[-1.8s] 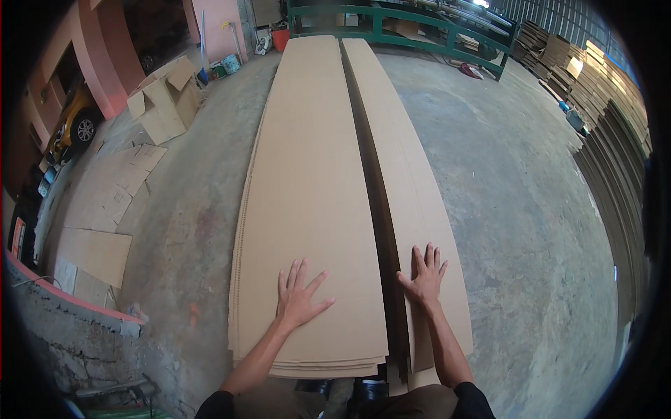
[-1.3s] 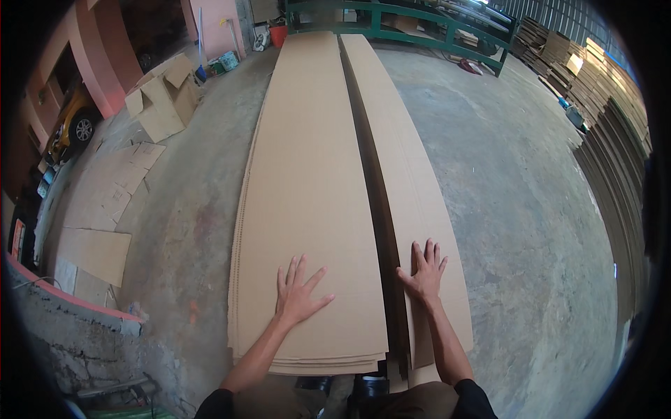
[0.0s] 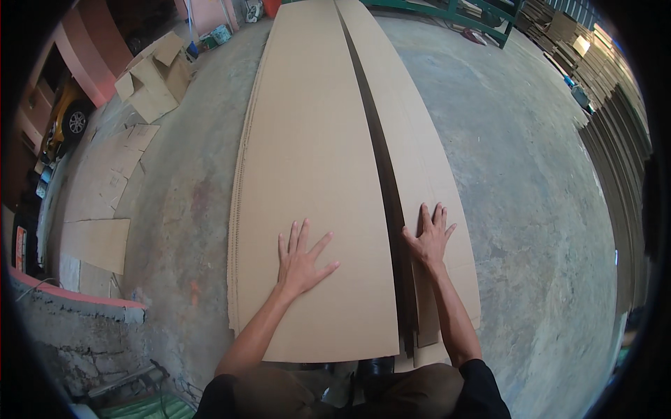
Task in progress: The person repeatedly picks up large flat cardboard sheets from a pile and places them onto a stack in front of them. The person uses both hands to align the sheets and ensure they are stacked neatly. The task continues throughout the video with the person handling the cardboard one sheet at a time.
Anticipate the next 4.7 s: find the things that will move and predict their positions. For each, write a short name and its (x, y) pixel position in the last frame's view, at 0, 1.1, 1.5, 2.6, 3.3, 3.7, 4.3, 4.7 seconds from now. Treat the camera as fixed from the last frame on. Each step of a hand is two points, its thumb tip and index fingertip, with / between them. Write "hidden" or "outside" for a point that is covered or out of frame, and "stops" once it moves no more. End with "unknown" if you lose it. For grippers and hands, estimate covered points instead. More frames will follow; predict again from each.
wide cardboard sheet: hidden hidden hidden (306, 121) (312, 157) (317, 163) (309, 167) (314, 168)
narrow cardboard strip: hidden hidden hidden (407, 126) (417, 148) (423, 162) stops
left hand: (336, 265)/(329, 233) (332, 244)/(322, 216) (332, 244)/(322, 216) (328, 239)/(321, 210) (345, 289)/(341, 257) (256, 262)/(238, 240) (250, 244)/(235, 225) (256, 250)/(240, 229)
right hand: (403, 231)/(425, 205) (402, 226)/(423, 205) (402, 226)/(423, 205) (393, 223)/(419, 191) unknown

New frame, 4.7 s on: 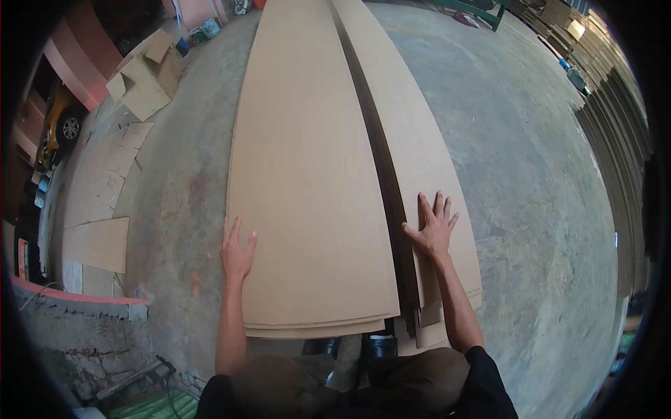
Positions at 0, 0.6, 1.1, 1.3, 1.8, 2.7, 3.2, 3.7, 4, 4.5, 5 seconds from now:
wide cardboard sheet: (304, 141) (297, 124) stops

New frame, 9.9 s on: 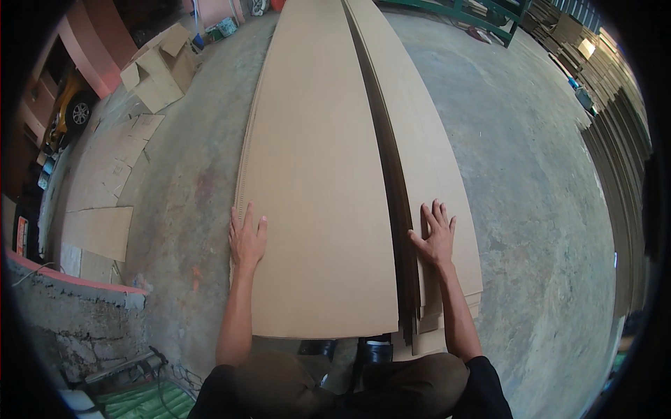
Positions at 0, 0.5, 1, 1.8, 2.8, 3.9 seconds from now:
wide cardboard sheet: hidden hidden (313, 67) (317, 148) hidden hidden
narrow cardboard strip: hidden hidden (396, 69) (421, 151) (421, 149) hidden
left hand: (263, 221)/(249, 203) (262, 224)/(248, 205) (268, 226)/(249, 199) (327, 255)/(321, 222) unknown
right hand: (410, 235)/(425, 205) (410, 236)/(425, 208) (413, 219)/(436, 195) (409, 241)/(426, 203) (411, 242)/(427, 205) (395, 221)/(426, 184)

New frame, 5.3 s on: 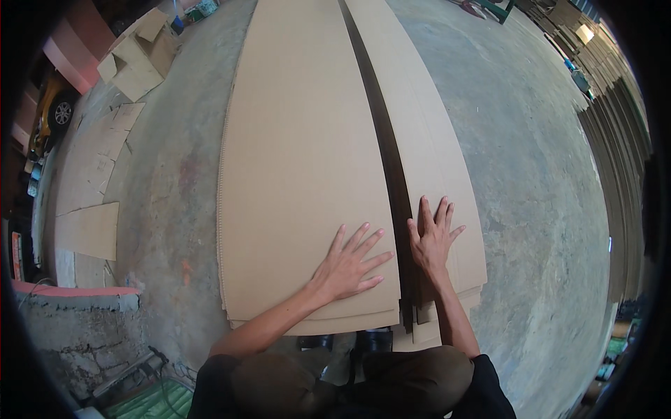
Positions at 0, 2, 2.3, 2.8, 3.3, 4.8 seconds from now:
wide cardboard sheet: hidden hidden (306, 134) (305, 139) (304, 127) (297, 155)
right hand: (411, 221)/(426, 197) (413, 225)/(426, 192) (414, 227)/(426, 194) (414, 229)/(426, 195) (414, 227)/(427, 193) (469, 202)/(467, 201)

